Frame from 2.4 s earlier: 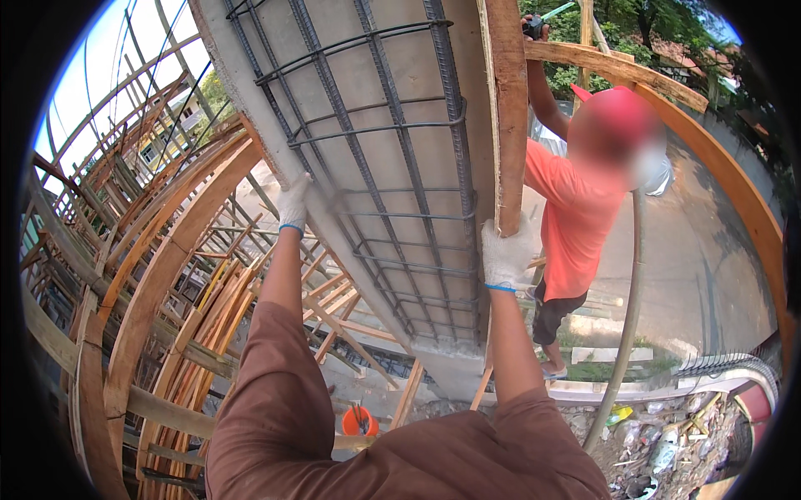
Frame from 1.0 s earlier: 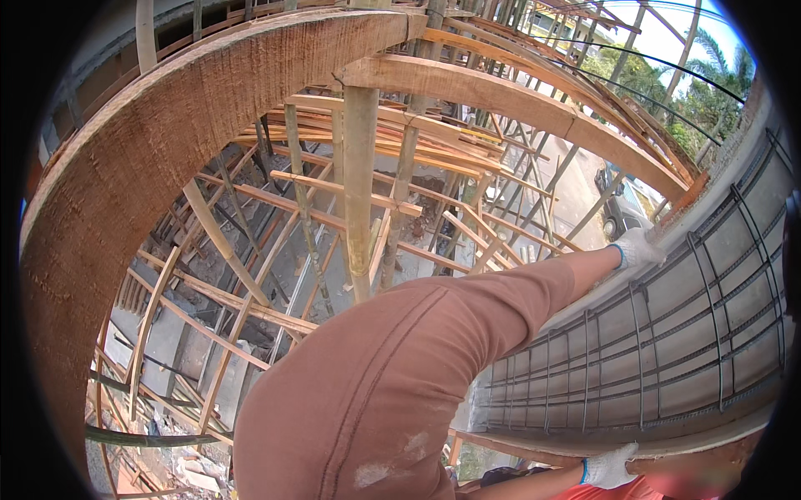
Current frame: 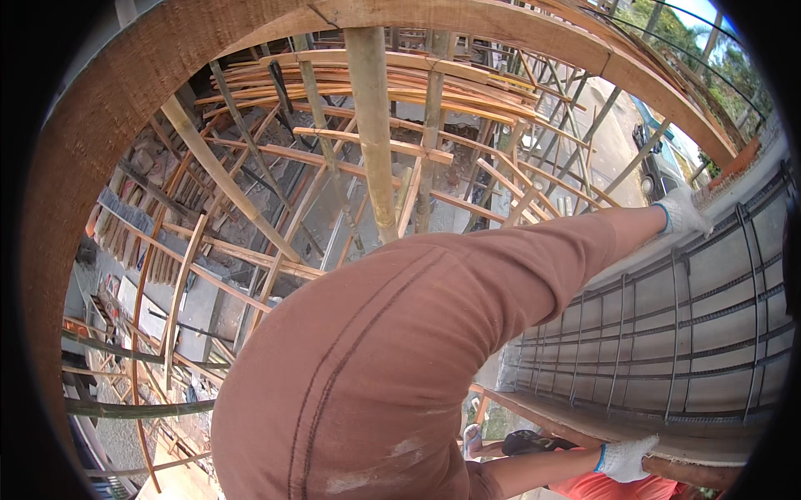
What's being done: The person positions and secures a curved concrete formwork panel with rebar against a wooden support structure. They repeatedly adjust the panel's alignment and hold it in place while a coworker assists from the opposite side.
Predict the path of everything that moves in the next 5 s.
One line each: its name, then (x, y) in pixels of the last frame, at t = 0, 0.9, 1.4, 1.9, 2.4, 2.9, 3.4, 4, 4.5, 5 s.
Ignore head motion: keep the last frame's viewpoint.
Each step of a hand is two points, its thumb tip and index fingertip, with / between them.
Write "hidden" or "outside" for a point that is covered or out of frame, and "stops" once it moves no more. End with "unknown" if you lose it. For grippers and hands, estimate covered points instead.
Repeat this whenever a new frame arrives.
wood-framed column formwork panel: (663, 331) (682, 332) (706, 323) (720, 305) (719, 310) (721, 310) (710, 326) (696, 325) (708, 324) (698, 322)
left hand: (706, 232)/(695, 210) (690, 199)/(685, 191) (693, 210)/(688, 203) (692, 209)/(688, 201) (692, 211)/(688, 203) (692, 213)/(689, 206) (699, 223)/(695, 214) (695, 214)/(691, 205) (699, 218)/(695, 207) (707, 227)/(701, 214)

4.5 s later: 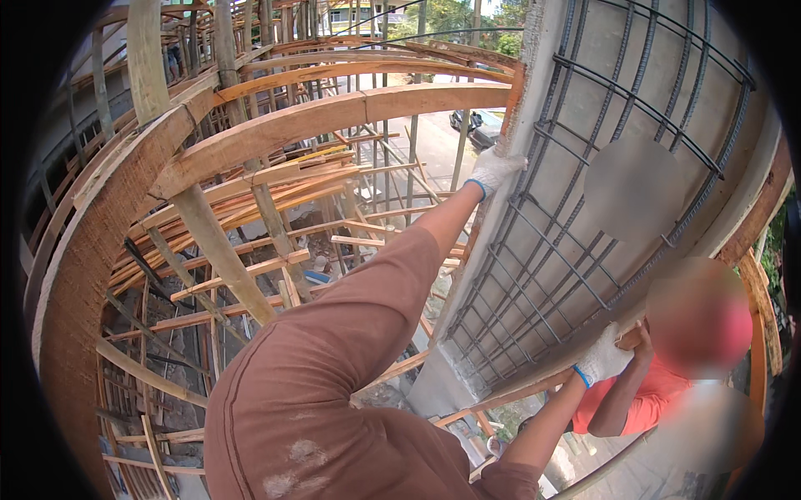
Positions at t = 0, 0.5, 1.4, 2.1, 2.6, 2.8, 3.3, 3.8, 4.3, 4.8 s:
wood-framed column formwork panel: (588, 225) (579, 232) (565, 243) (581, 239) stops

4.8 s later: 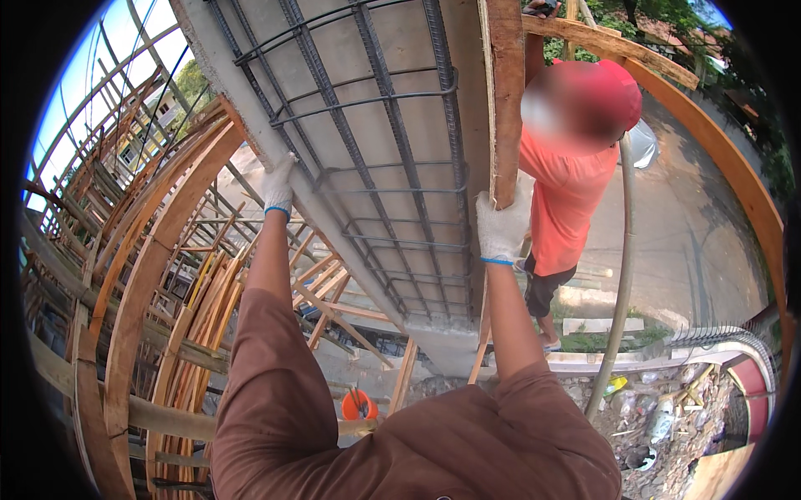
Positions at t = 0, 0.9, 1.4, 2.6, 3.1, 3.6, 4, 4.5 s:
wood-framed column formwork panel: (386, 162) (385, 164) (380, 156) (384, 162) (395, 146) (400, 170) (397, 171) (407, 158)
right hand: (488, 192)/(506, 182) (487, 191)/(505, 181) (480, 194)/(504, 179) (482, 244)/(505, 223) (477, 240)/(505, 226) (487, 237)/(505, 232) (482, 238)/(502, 229) (487, 235)/(512, 226)

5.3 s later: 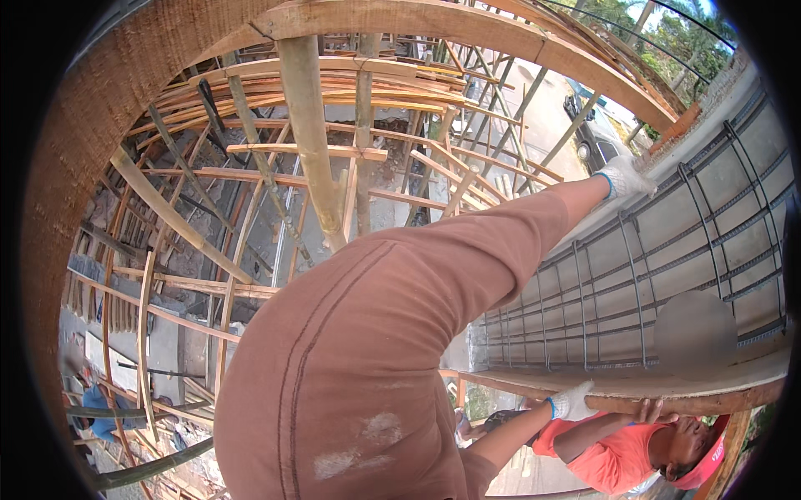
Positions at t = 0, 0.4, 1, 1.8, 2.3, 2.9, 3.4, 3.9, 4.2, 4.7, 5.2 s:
wood-framed column formwork panel: (638, 287) (644, 288) (666, 265) (675, 255) (651, 261) (646, 266) (646, 276) (637, 288) (596, 319) (593, 324) (644, 289)
left hand: (653, 194)/(637, 177) (652, 190)/(631, 168) (634, 171)/(629, 164) (624, 151)/(622, 150) (632, 166)/(627, 158) (633, 165)/(628, 157) (633, 167)/(628, 160) (636, 168)/(632, 158) (639, 162)/(640, 159) (638, 162)/(641, 159) (635, 166)/(629, 158)
right hand: (591, 383)/(597, 397) (595, 374)/(604, 388) (585, 377)/(592, 390) (588, 377)/(598, 387) (588, 377)/(598, 389) (586, 370)/(597, 385) (639, 373)/(656, 414) (687, 361)/(691, 379) (693, 372)/(695, 383) (693, 375)/(695, 386) (687, 374)/(688, 389)

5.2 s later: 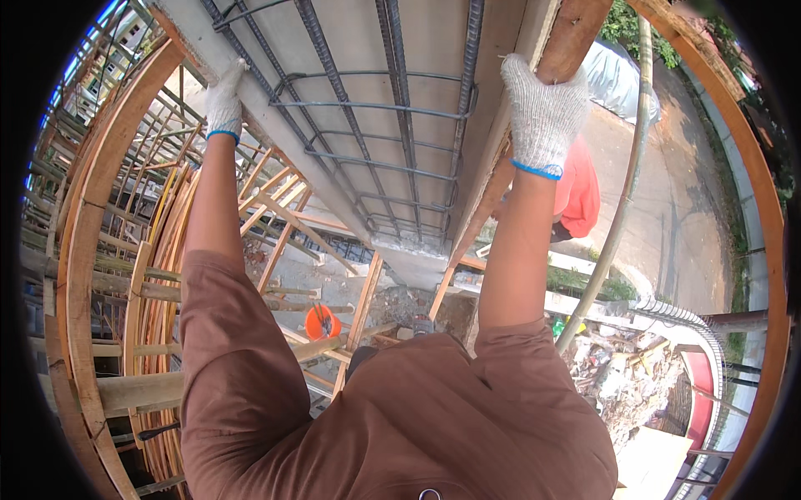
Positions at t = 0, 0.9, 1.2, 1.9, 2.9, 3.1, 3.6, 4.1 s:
wood-framed column formwork panel: (369, 87) (374, 24) (372, 19) (375, 34) stops
left hand: (238, 62)/(239, 61) (250, 61)/(250, 62) (248, 58)/(247, 60) (256, 54)/(251, 56) (256, 52)/(251, 53) (250, 55)/(247, 56) (251, 54)/(249, 54) (259, 56)/(256, 55)
right hand: (514, 55)/(544, 58) (518, 60)/(552, 51) (521, 59)/(548, 51) (522, 54)/(551, 53) (523, 56)/(560, 60) (519, 52)/(557, 57) (525, 52)/(556, 58) (522, 57)/(552, 52)

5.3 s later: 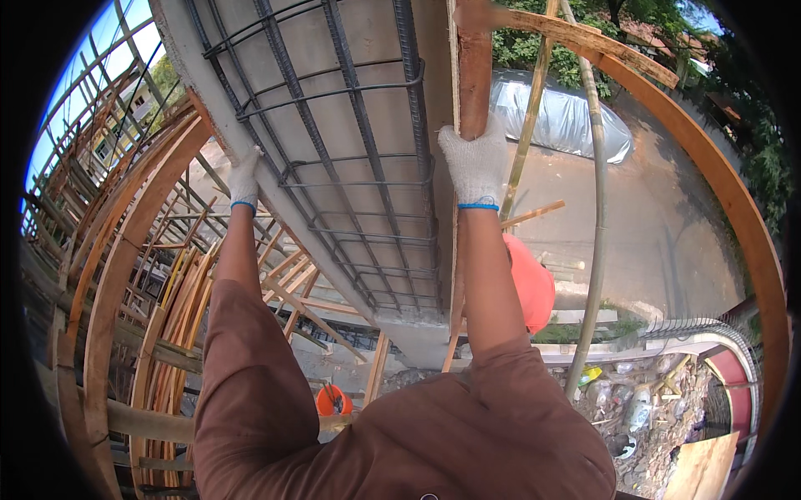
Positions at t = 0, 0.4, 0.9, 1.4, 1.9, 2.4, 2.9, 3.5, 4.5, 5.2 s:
wood-framed column formwork panel: (350, 144) (361, 184) (365, 188) (368, 185) (354, 145) (347, 137) (336, 142) (350, 119) (360, 121) (352, 124)
right hand: (450, 128)/(472, 116) (450, 124)/(467, 114) (451, 125)/(469, 116) (450, 124)/(469, 115) (449, 130)/(470, 119) (449, 130)/(473, 116) (437, 132)/(459, 115) (458, 126)/(482, 114) (466, 126)/(490, 116) (462, 127)/(496, 120)

